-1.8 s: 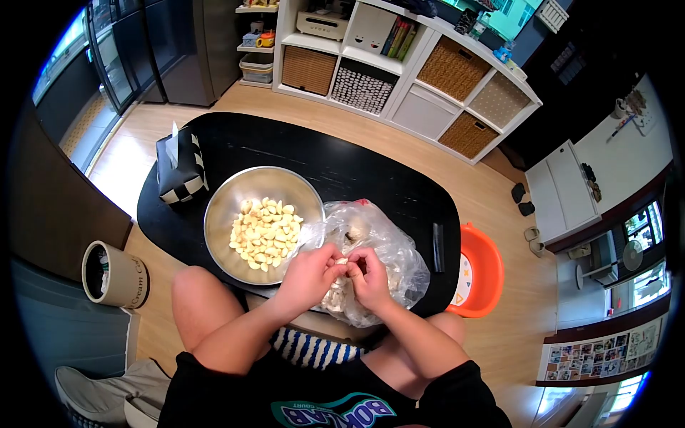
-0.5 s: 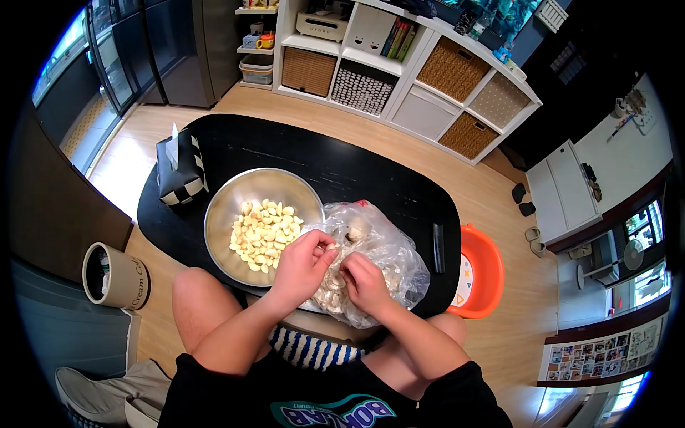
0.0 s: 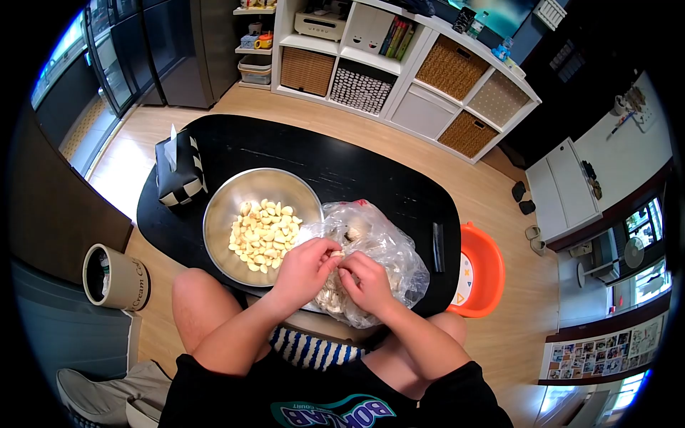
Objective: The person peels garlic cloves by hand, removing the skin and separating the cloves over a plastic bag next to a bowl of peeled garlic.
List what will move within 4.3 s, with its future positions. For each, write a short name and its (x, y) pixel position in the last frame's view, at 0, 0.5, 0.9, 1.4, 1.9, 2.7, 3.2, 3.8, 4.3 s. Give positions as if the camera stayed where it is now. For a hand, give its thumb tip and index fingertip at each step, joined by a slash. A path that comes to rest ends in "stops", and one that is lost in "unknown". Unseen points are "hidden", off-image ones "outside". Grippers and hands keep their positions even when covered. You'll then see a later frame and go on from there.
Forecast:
right hand: (342, 271)/(342, 265) (341, 270)/(342, 266) (344, 270)/(346, 270) (346, 272)/(351, 275) (351, 274)/(354, 277) (345, 272)/(350, 272) stops

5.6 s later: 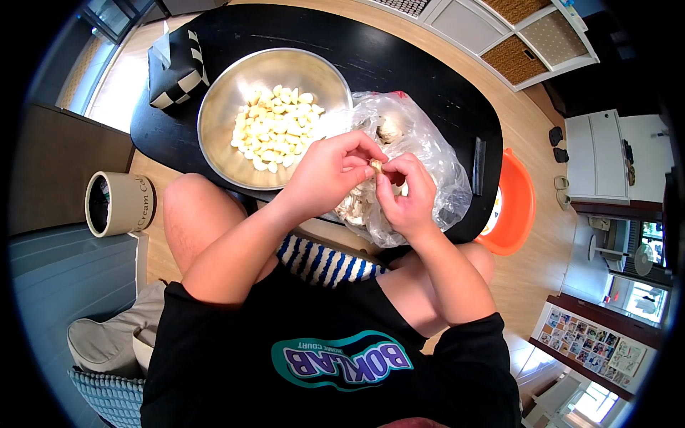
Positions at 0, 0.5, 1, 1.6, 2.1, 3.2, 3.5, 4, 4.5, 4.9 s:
right hand: (379, 176)/(386, 170) (381, 174)/(387, 168) (383, 172)/(386, 169) (381, 173)/(384, 170) (384, 174)/(387, 171) (390, 175)/(395, 173) (389, 174)/(396, 173) (389, 169)/(393, 170) stops

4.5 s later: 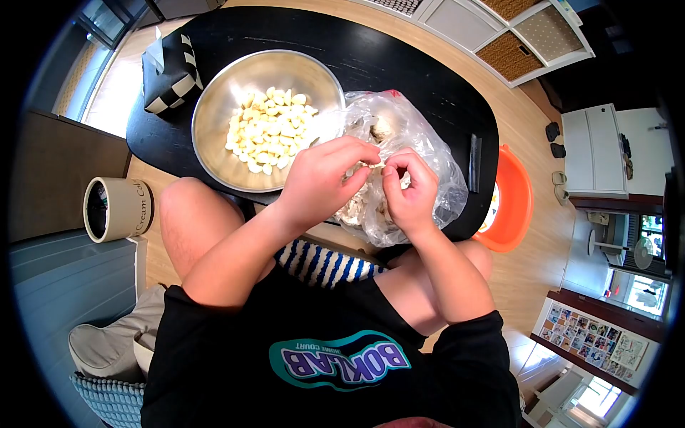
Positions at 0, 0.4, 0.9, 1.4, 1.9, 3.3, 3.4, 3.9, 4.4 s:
garlic clove: (376, 166) (374, 165) (369, 156) (366, 146) (372, 155) (376, 174) stops
right hand: (385, 168)/(388, 170) (386, 168)/(389, 170) (389, 168)/(392, 170) (367, 178)/(371, 175) (379, 176)/(379, 168) (369, 183)/(382, 182) (369, 182)/(382, 182) stops

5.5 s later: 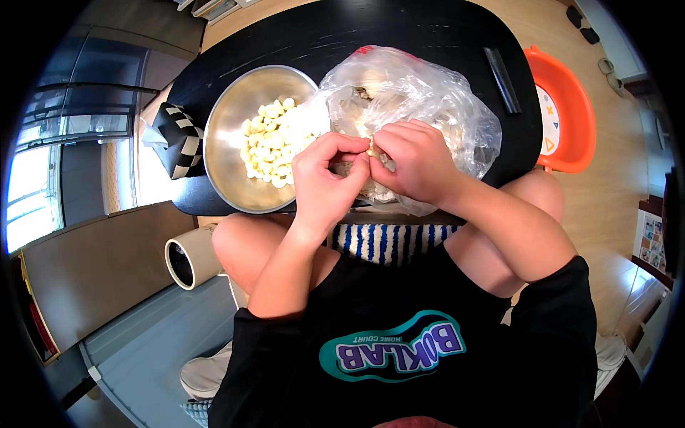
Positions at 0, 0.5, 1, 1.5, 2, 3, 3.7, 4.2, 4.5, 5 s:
garlic clove: (371, 150) (371, 154) (370, 144) (362, 149) (361, 142) (378, 128) (390, 127) (379, 143) (380, 145) (381, 150)
left hand: (361, 155)/(363, 146) (356, 157)/(359, 150) (358, 150)/(356, 142) (352, 155)/(347, 150) (345, 143)/(344, 141) (351, 147)/(352, 143) (356, 149)/(358, 142) (371, 149)/(365, 137) (370, 150)/(366, 142) (356, 151)/(363, 145)
right hand: (376, 158)/(383, 152) (376, 160)/(378, 154) (367, 154)/(368, 137) (367, 159)/(364, 142) (363, 152)/(362, 136) (380, 128)/(373, 114) (390, 131)/(378, 119) (383, 149)/(373, 133) (382, 152)/(374, 139) (383, 157)/(376, 144)

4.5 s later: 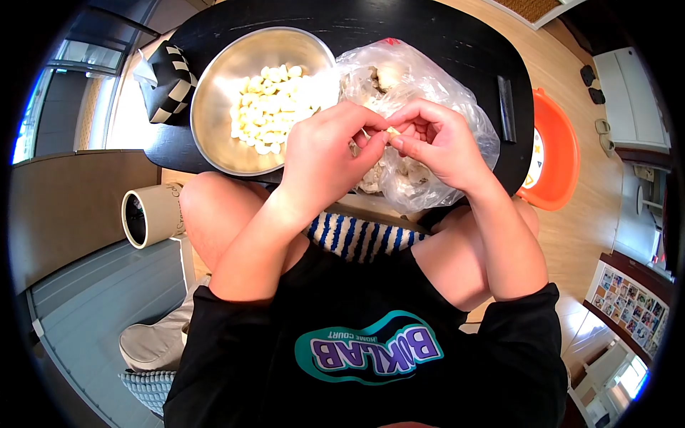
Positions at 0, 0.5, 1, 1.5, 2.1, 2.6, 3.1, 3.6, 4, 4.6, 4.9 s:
left hand: (380, 135)/(380, 125) (366, 132)/(376, 127) (382, 139)/(378, 129) (368, 136)/(373, 129) (380, 134)/(376, 130) (373, 137)/(372, 138) (377, 140)/(374, 139) (378, 138)/(375, 141) (380, 136)/(378, 142) stops

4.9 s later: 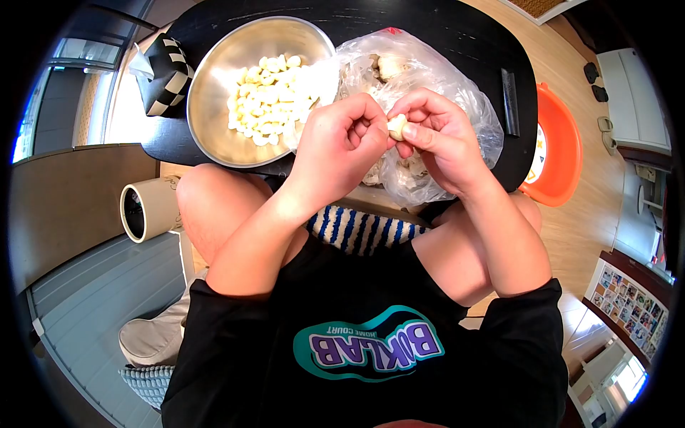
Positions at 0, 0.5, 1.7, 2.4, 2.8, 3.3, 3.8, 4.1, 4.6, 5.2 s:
garlic clove: (397, 126) (405, 115) (424, 96) (415, 105) (408, 109) (396, 124) (397, 117) (396, 118) (396, 121) (397, 124)
left hand: (381, 129)/(381, 135) (380, 129)/(377, 134) (361, 125)/(359, 126) (359, 121)/(364, 117) (381, 117)/(382, 105) (389, 115)/(388, 99) (392, 121)/(389, 113) (386, 120)/(390, 117) (385, 120)/(388, 120) (388, 123)/(389, 123)
right hand: (403, 125)/(392, 116) (414, 115)/(403, 102) (435, 95)/(413, 81) (422, 107)/(407, 91) (409, 118)/(404, 94) (395, 134)/(394, 110) (400, 127)/(404, 115) (401, 126)/(403, 111) (405, 124)/(406, 117) (407, 121)/(410, 118)

